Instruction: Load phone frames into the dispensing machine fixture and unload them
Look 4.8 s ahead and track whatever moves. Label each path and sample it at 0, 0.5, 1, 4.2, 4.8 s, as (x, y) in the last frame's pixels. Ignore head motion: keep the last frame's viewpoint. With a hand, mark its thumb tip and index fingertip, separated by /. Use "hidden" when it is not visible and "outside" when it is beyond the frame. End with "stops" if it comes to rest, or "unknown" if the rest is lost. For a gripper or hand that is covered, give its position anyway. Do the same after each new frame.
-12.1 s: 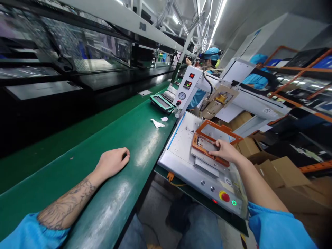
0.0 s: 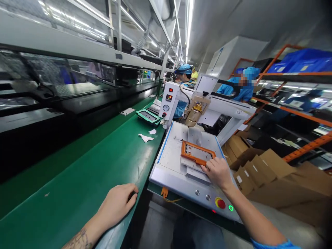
orange hinged fixture lid: (198, 153) (205, 140) stops
silver phone frame: (198, 154) (197, 153) (198, 150) (91, 140) (91, 140)
silver phone frame: hidden hidden hidden (184, 165) (197, 153)
left hand: (134, 192)/(137, 195) (133, 192)/(137, 196) (134, 193)/(138, 195) (70, 221)/(52, 212) (121, 180)/(116, 170)
right hand: (204, 162)/(210, 169) (198, 156)/(208, 153) (201, 157)/(209, 152) (187, 177)/(186, 162) (201, 160)/(201, 150)

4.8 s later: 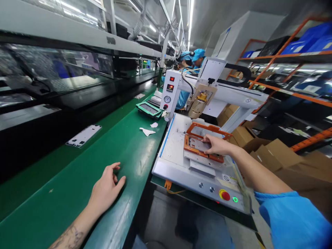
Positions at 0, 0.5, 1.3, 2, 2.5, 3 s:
silver phone frame: (201, 145) (215, 133) stops
right hand: (205, 153)/(205, 143) (208, 131)/(210, 124) (236, 210)/(234, 199) outside outside outside

